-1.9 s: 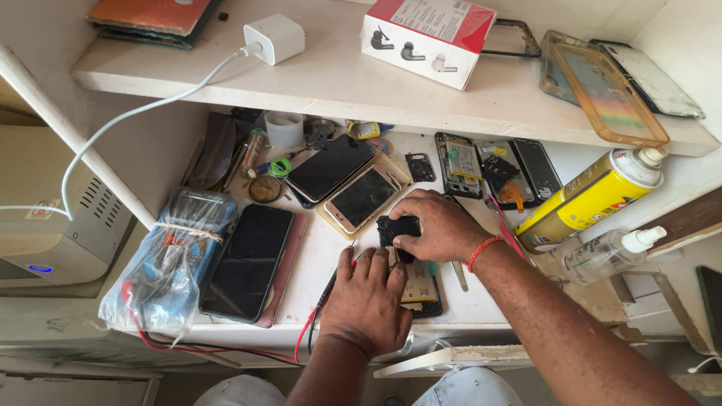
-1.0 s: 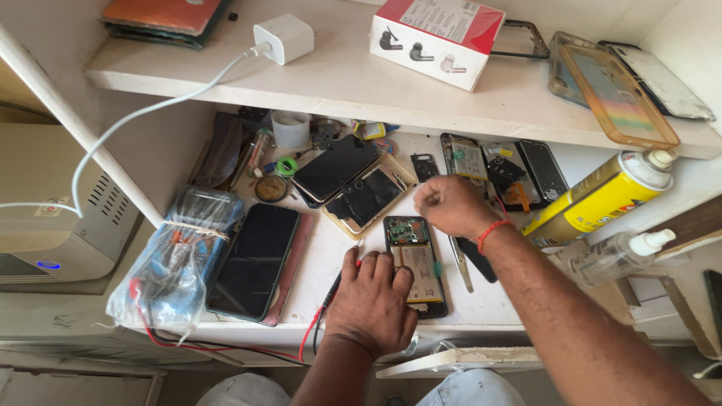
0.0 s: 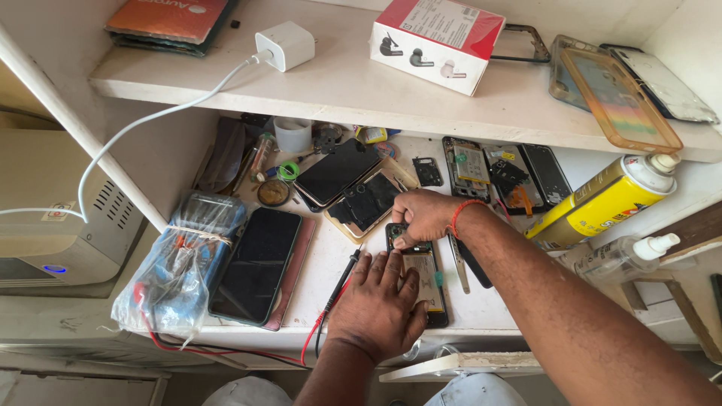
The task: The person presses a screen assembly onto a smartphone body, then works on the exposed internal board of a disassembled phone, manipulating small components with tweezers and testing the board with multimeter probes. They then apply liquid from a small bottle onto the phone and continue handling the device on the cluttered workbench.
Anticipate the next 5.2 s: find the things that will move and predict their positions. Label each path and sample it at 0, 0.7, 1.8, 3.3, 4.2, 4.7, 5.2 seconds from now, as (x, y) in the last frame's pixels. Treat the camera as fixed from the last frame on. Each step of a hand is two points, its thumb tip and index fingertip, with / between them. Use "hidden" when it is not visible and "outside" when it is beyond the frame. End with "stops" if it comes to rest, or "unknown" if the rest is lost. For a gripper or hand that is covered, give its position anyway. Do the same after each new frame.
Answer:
opened smartphone with exposed battery: (417, 273) (420, 275) (427, 279) (429, 275) (404, 266) stops
left hand: (423, 307)/(409, 270) (421, 308)/(411, 270) (424, 310)/(417, 272) (424, 312)/(417, 266) (411, 262)/(388, 267) (407, 262)/(379, 264) (404, 261)/(379, 267)
right hand: (396, 250)/(398, 225) (404, 250)/(395, 223) (412, 251)/(406, 228) (415, 246)/(414, 222) (405, 231)/(396, 207) (398, 234)/(396, 214) (403, 235)/(407, 213)

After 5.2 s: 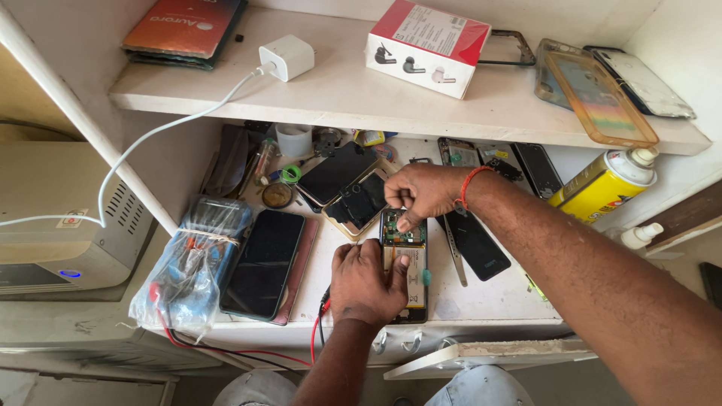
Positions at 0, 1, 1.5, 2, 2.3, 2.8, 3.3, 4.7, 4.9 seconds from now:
right hand: (403, 233)/(406, 212) (403, 233)/(402, 212) (406, 251)/(389, 211) (410, 250)/(390, 214) (411, 246)/(393, 217) (411, 249)/(379, 226) (407, 245)/(398, 211) (410, 241)/(408, 212) (410, 243)/(407, 212)

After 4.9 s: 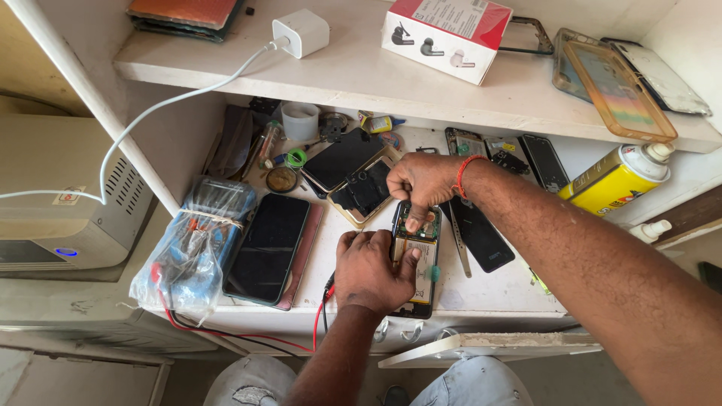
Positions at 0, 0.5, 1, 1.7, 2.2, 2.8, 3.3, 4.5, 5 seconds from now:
right hand: (413, 234)/(412, 202) (411, 233)/(410, 200) (409, 231)/(409, 200) (410, 235)/(406, 204) (412, 228)/(411, 205) (423, 229)/(425, 207) (423, 229)/(435, 213) (410, 236)/(402, 205) (412, 233)/(417, 206)

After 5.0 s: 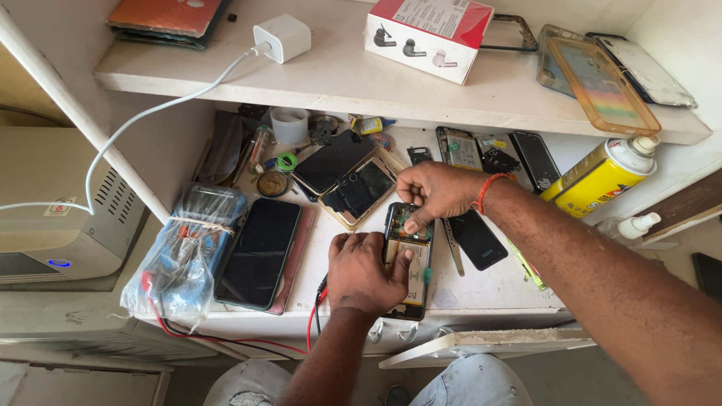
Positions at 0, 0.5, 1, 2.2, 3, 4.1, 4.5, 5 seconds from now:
black plastic motherboard cover: (354, 192) (354, 192) (354, 192) (346, 194) (405, 223) (442, 213) (407, 224) (400, 225)
silver-blue phone midframe: (386, 235) (387, 235) (401, 258) (403, 271) (402, 262) stops
left hand: (409, 252)/(382, 254) (408, 251)/(383, 255) (400, 247)/(375, 252) (385, 253)/(376, 243) stops
right hand: (406, 233)/(410, 206) (408, 230)/(424, 204) (395, 222)/(412, 204) (343, 203)/(369, 191) (411, 219)/(401, 209) (421, 221)/(422, 213) (404, 236)/(409, 229) (402, 244)/(397, 230)

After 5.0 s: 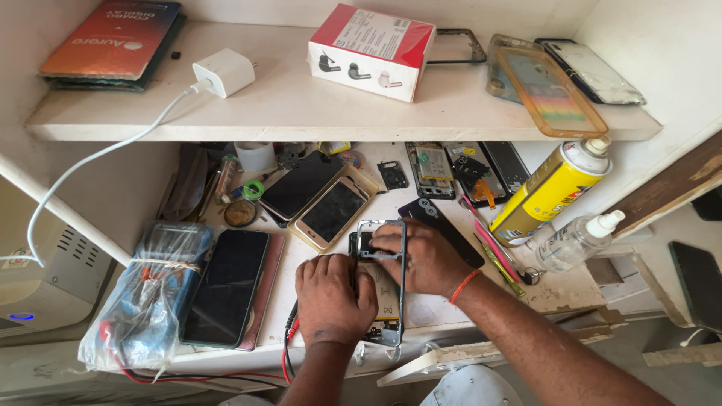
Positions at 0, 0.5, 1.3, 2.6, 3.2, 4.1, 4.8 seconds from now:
left hand: (363, 273)/(352, 273) (361, 275)/(352, 262) (357, 271)/(347, 259) (358, 278)/(359, 253) (366, 274)/(358, 248) (357, 275)/(353, 245) (353, 275)/(350, 244)
right hand: (381, 260)/(375, 247) (383, 258)/(372, 239) (389, 258)/(378, 247) (379, 240)/(377, 231) (381, 232)/(381, 231) (387, 232)/(396, 232) (389, 311)/(359, 226)

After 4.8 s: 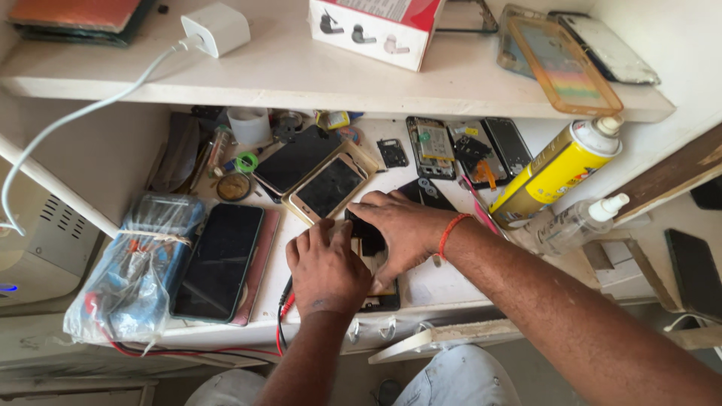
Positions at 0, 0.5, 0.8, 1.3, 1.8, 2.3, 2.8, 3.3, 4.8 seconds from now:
left hand: (349, 255)/(346, 223) (348, 246)/(345, 219) (346, 270)/(345, 235) (352, 269)/(346, 233) (351, 270)/(345, 234) (351, 268)/(347, 233) (350, 268)/(349, 234) (352, 267)/(348, 234) (357, 268)/(350, 233)
right hand: (384, 291)/(356, 205) (373, 312)/(353, 206) (374, 313)/(354, 204) (416, 301)/(369, 217) (409, 313)/(375, 235) (403, 312)/(393, 295) (405, 315)/(414, 307) (404, 320)/(413, 307) (407, 313)/(399, 297)

